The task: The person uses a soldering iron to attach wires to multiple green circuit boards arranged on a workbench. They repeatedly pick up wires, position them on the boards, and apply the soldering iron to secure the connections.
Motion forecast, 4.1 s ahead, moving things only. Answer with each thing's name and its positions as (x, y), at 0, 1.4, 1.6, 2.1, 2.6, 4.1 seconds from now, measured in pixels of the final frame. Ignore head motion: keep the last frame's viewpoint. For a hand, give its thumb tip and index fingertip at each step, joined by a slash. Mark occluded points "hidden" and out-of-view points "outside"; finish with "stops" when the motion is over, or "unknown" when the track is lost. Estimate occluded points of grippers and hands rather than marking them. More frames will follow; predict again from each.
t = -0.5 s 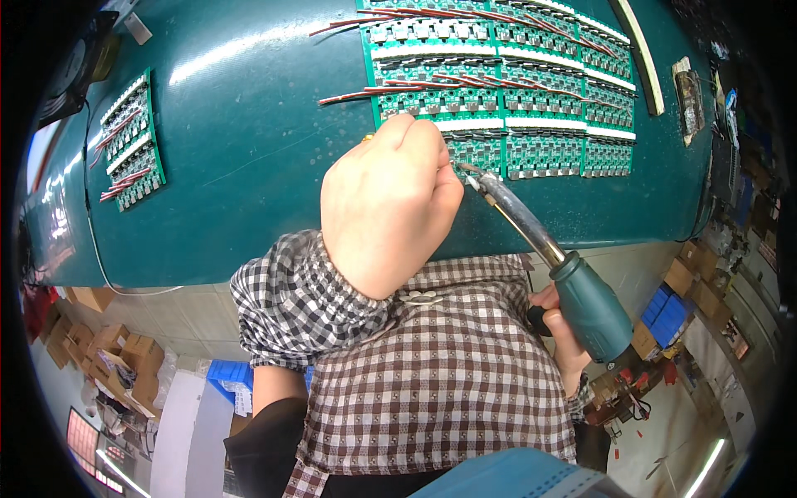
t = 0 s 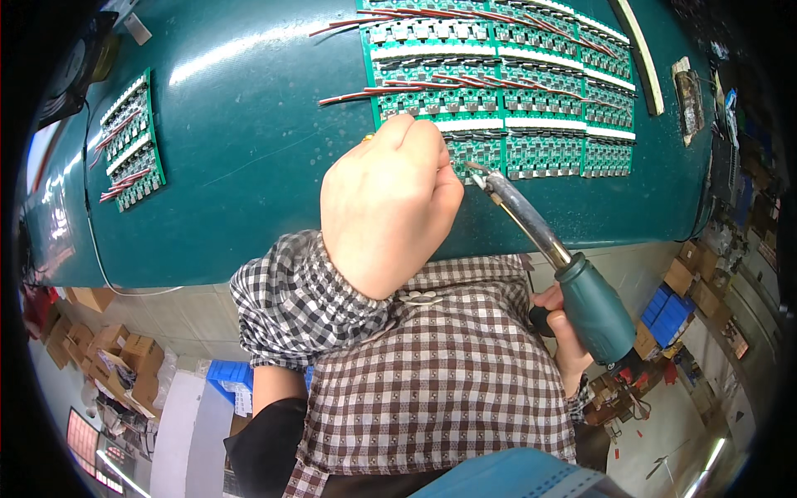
green soldering gun: (579, 278) (647, 231) (648, 226) (646, 230) (645, 223) (612, 211)
right hand: (532, 314)/(551, 286) (650, 258)/(619, 230) (651, 254)/(620, 225) (649, 258)/(619, 231) (649, 252)/(617, 225) (608, 235)/(581, 213)

